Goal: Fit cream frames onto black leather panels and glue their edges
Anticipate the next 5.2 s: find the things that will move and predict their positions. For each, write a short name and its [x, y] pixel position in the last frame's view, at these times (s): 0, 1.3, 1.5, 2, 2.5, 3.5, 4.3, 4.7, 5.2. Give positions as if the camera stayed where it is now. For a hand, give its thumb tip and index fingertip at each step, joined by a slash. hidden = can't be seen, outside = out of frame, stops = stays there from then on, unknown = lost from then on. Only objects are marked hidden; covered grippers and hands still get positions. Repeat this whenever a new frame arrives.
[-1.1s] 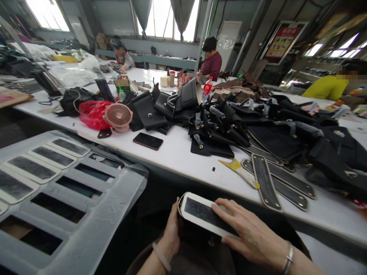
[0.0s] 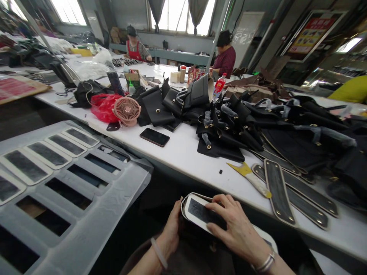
cream-bordered black panel: [228, 228] [230, 232] [230, 229] [232, 231] [235, 233] [236, 233] [237, 232] [237, 232] [234, 228]
black leather bag body with cream rim: [212, 244] [209, 249] [206, 245] [205, 250] [206, 252] [189, 244] [190, 240] [190, 237] [190, 236]
left hand: [181, 201]/[189, 204] [181, 200]/[190, 200] [181, 198]/[190, 198] [181, 198]/[191, 203] [184, 197]/[192, 201] [182, 199]/[189, 202] [184, 200]/[193, 202] [187, 199]/[192, 199] [184, 199]/[192, 197]
right hand: [212, 223]/[205, 211] [202, 218]/[195, 215] [198, 219]/[189, 211] [195, 219]/[188, 213] [198, 220]/[189, 214] [203, 225]/[187, 205] [207, 226]/[190, 203] stops

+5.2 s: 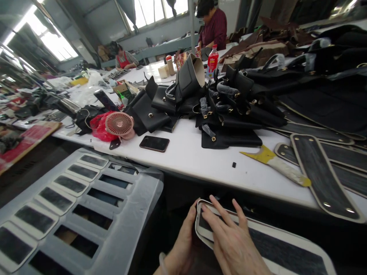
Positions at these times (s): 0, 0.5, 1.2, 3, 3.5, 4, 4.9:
cream-bordered black panel: [261, 241] [256, 242] [257, 242] [251, 240] [255, 235] [261, 240] [257, 240]
black leather bag body with cream rim: [208, 254] [207, 254] [214, 253] outside outside [279, 259] [251, 214]
left hand: [194, 208]/[204, 203] [192, 204]/[202, 198] [195, 200]/[208, 198] outside outside outside outside
right hand: [225, 240]/[199, 213] [222, 237]/[200, 219] [212, 236]/[198, 217] [302, 227]/[265, 222] [301, 233]/[269, 229] unknown

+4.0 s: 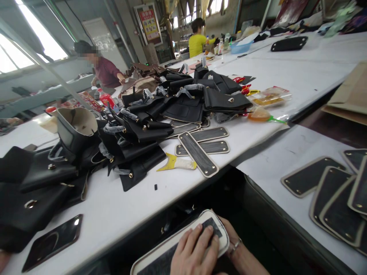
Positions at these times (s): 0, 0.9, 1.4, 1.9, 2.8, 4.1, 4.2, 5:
cream-bordered black panel: [180, 251] [178, 254] [179, 256] [174, 260] [175, 261] [171, 261] stops
black leather bag body with cream rim: [205, 241] [183, 220] [183, 217] [179, 220] [169, 229] [175, 224] [174, 225] [205, 274]
left hand: outside/[218, 238] [236, 256]/[222, 228] [235, 257]/[221, 231] [234, 256]/[219, 225] [235, 265]/[219, 229] [211, 246]/[213, 225] [213, 248]/[213, 225] [191, 252]/[207, 232]

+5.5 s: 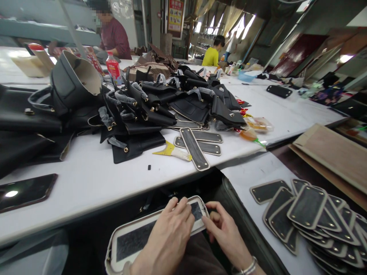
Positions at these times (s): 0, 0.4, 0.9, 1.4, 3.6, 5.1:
cream-bordered black panel: [159, 231] [161, 230] [163, 234] [169, 229] [162, 235] [151, 241]
black leather bag body with cream rim: [194, 239] [179, 248] [181, 249] [187, 245] hidden [138, 268]
left hand: [189, 224]/[191, 220] [194, 198]/[200, 200] [197, 201]/[205, 207] [194, 201]/[202, 203] unknown
right hand: [201, 216]/[204, 210] [204, 216]/[203, 213] [204, 217]/[203, 213] [204, 201]/[196, 201] [118, 262]/outside [114, 269]/[98, 266]

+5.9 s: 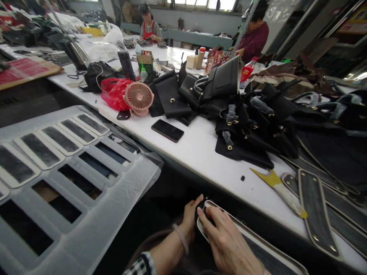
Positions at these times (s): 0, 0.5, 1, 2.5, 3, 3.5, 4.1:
cream-bordered black panel: [249, 246] [253, 259] [257, 256] [254, 249] [254, 250] [234, 242] [248, 254]
black leather bag body with cream rim: [203, 238] [212, 259] [240, 273] [253, 220] [250, 220] [239, 216] outside
left hand: [200, 196]/[205, 205] [197, 209]/[202, 201] [202, 208]/[205, 200] [277, 250]/[290, 257] [270, 250]/[283, 256] [272, 257]/[282, 253] [282, 264]/[292, 270]
right hand: [211, 230]/[195, 211] [212, 231]/[196, 214] [296, 248]/[288, 231] unknown

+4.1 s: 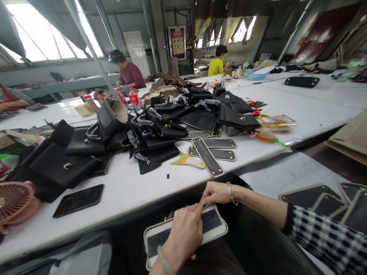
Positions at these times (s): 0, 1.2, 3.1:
black leather bag body with cream rim: [201, 251] [190, 254] [171, 272]
left hand: [198, 216]/[206, 211] [162, 228]/[167, 220] [153, 225]/[162, 229]
right hand: [203, 204]/[203, 209] [173, 209]/[179, 217] [146, 234]/[145, 232]

